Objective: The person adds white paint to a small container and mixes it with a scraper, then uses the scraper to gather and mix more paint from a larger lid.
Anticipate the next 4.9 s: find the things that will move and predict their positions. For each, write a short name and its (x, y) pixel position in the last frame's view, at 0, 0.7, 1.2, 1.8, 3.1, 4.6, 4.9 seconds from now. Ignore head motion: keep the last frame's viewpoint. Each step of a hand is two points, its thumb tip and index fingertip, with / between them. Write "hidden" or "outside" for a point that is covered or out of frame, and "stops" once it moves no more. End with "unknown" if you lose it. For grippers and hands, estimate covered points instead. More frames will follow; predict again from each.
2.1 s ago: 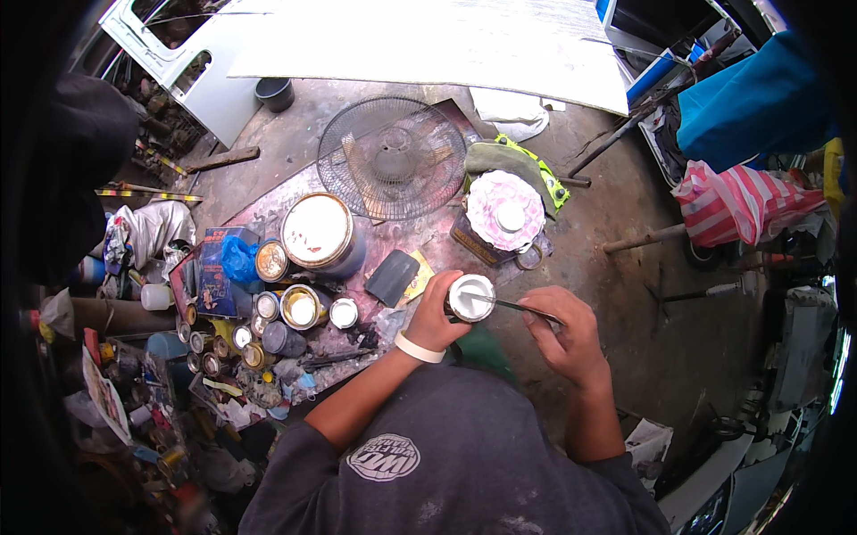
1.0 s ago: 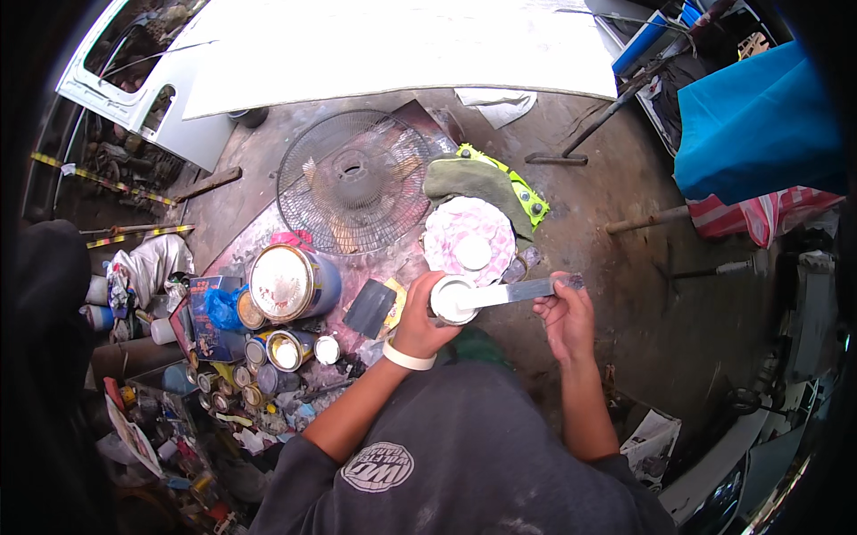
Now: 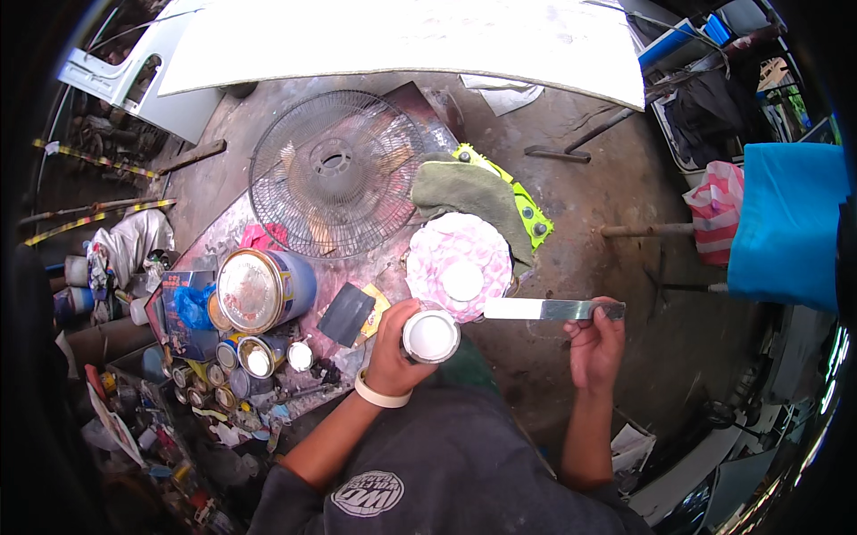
small can of white paint: (430, 337) (430, 340) (428, 347) (403, 356) (372, 362) (399, 361) (400, 369)
flat metal scraper: (553, 310) (558, 304) (550, 313) (539, 315) (548, 315) (414, 398) (414, 405)
left hand: (439, 354)/(417, 306) (437, 356)/(416, 310) (437, 360)/(417, 316) (418, 368)/(394, 326) (385, 371)/(364, 336) (407, 374)/(387, 336) (407, 382)/(389, 345)
right hand: (599, 310)/(598, 298) (604, 308)/(602, 295) (591, 312)/(587, 301) (582, 316)/(578, 308) (586, 337)/(587, 326) (421, 407)/(419, 395) (414, 411)/(408, 402)

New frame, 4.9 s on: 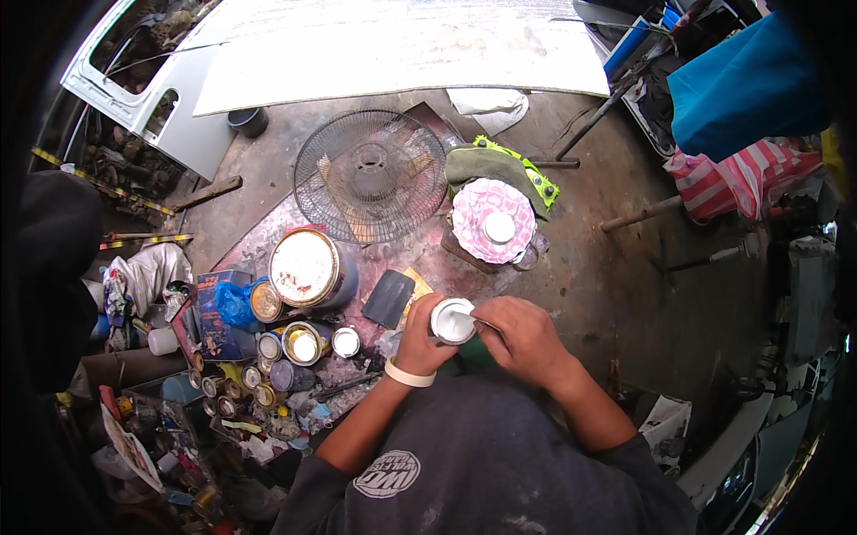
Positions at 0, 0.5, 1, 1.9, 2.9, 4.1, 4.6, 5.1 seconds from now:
small can of white paint: (453, 321) (454, 330) (454, 337) (461, 330) (464, 316) (450, 286) (452, 301) (433, 297)
flat metal scraper: (479, 320) (471, 343) (476, 333) (481, 334) (488, 311) (469, 278) (475, 299) (475, 298)
left hand: (459, 337)/(441, 295) (460, 347)/(444, 303) (459, 352)/(444, 310) (467, 344)/(450, 303) (469, 332)/(453, 294) (456, 304)/(434, 275) (459, 311)/(448, 287) (442, 307)/(423, 276)
right hand: (480, 330)/(475, 315) (478, 350)/(471, 335) (481, 346)/(476, 336) (489, 342)/(485, 332) (494, 321)/(490, 310) (479, 282)/(479, 273) (482, 304)/(481, 294) (454, 301)/(452, 287)

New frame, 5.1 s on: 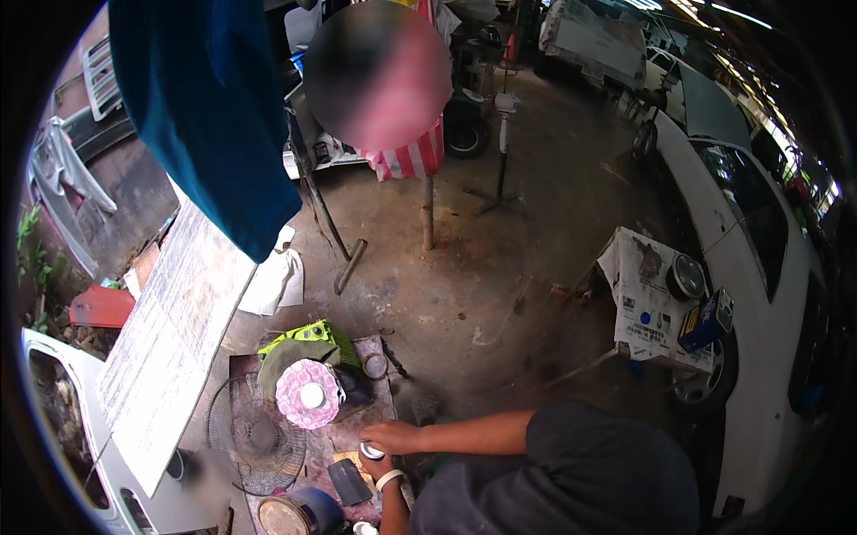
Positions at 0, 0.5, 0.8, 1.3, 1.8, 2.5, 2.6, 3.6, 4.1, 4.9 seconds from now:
small can of white paint: (364, 528) (364, 528) (364, 528) (364, 528) (368, 527) (355, 510) (353, 507) (361, 458) stops
left hand: (392, 442)/(360, 442) (389, 450)/(353, 450) (402, 475)/(372, 470) (396, 506)/(390, 528) (387, 507)/(380, 531) (383, 492)/(357, 508) (384, 489)/(355, 504) (378, 466)/(348, 455) stops
right hand: (371, 444)/(361, 437) (369, 444)/(361, 440) (380, 425)/(372, 422) (377, 418)/(372, 413) (377, 412)/(374, 408) (382, 409)/(380, 405) (382, 410)/(380, 407) (385, 432)/(377, 426) (386, 430)/(378, 424) (384, 422)/(379, 415)

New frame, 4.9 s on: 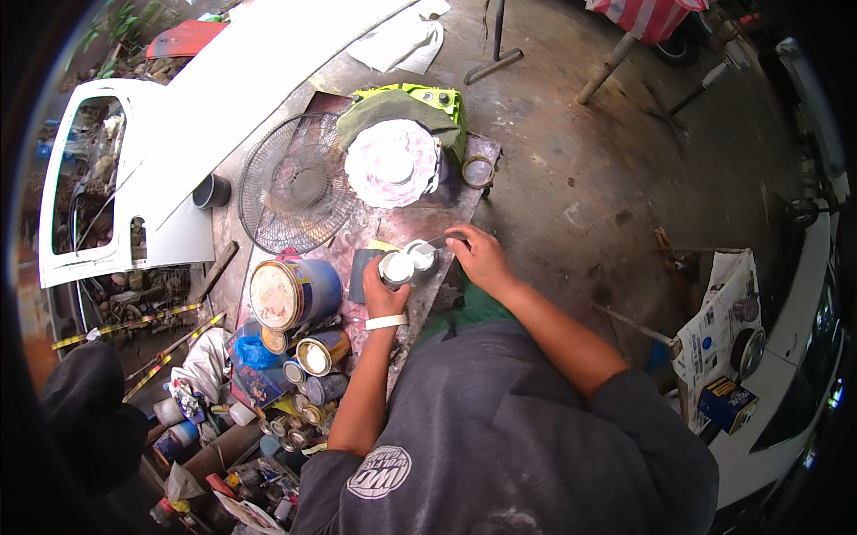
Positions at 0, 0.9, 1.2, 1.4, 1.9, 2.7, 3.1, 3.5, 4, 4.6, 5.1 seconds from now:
flat metal scraper: (439, 242) (443, 241) (440, 245) (439, 250) (438, 251) (439, 255) (435, 259) (433, 263) (431, 264) stops
right hand: (451, 242)/(450, 232) (456, 239)/(455, 231) (449, 249)/(445, 239) (445, 255)/(442, 245) (445, 259)/(440, 248) (448, 261)/(440, 251) (450, 265)/(438, 255) (449, 269)/(435, 259) (449, 271)/(434, 261) (448, 271)/(433, 262) (448, 276)/(431, 269)

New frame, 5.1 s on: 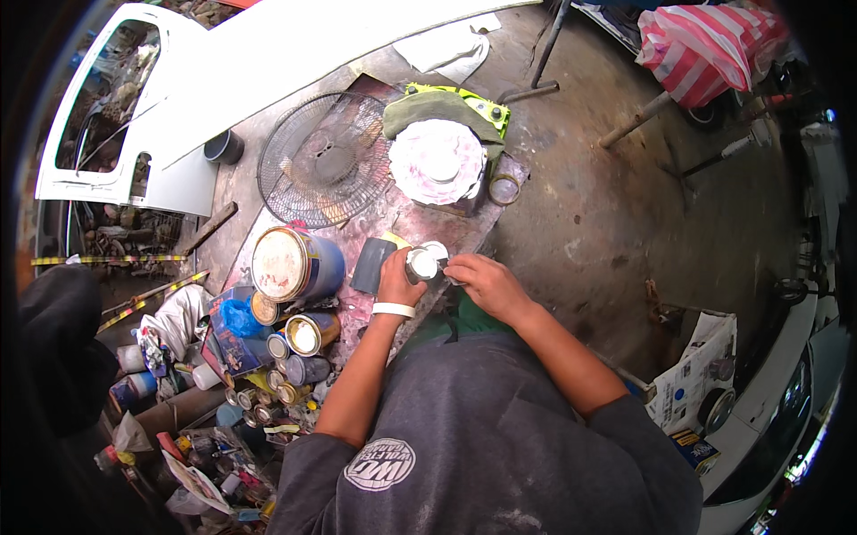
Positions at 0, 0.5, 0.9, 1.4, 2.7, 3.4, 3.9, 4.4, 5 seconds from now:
flat metal scraper: (445, 270) (440, 286) (439, 283) (446, 274) (456, 236) (451, 240) (449, 255) (444, 245) (440, 243)
small can of white paint: (422, 265) (415, 262) (414, 260) (411, 263) (354, 319) (343, 324) stops
left hand: (421, 282)/(407, 247) (420, 278)/(404, 245) (421, 276)/(401, 245) (422, 278)/(396, 249) (376, 312)/(345, 321) (450, 301)/(409, 292) (465, 263)/(425, 260) (459, 264)/(422, 262) (457, 261)/(424, 255)
right hand: (463, 281)/(449, 272) (463, 305)/(450, 300) (461, 300)/(447, 295) (466, 283)/(451, 272) (458, 234)/(456, 233) (455, 238)/(455, 233) (453, 257)/(442, 252) (449, 249)/(439, 245) (448, 245)/(439, 241)

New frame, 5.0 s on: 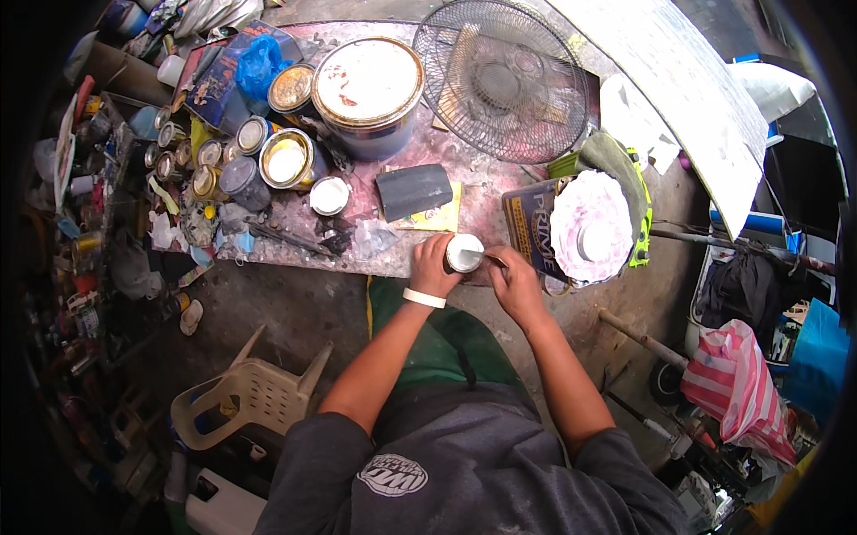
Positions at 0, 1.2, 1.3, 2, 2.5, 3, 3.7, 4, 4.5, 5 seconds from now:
small can of white paint: (463, 253) (463, 288) (462, 292) (465, 307) (471, 310) (473, 307) (482, 309) stops
flat metal scraper: (487, 255) (524, 314) (511, 310) (512, 334) (515, 347) (529, 352) (532, 345) (528, 346) (537, 356) (540, 349)
left hand: (461, 269)/(452, 233) (451, 302)/(459, 241) (452, 304)/(460, 243) (449, 312)/(466, 256) (453, 318)/(472, 257) (452, 318)/(474, 255) (459, 316)/(482, 255) stops
right hand: (490, 266)/(490, 254) (538, 319)/(539, 307) (523, 316)/(523, 304) (514, 341)/(514, 331) (527, 356)/(529, 347) (534, 362)/(536, 350) (531, 349)/(529, 340) (533, 356)/(530, 347) (535, 361)/(536, 348) (538, 353)/(535, 342)

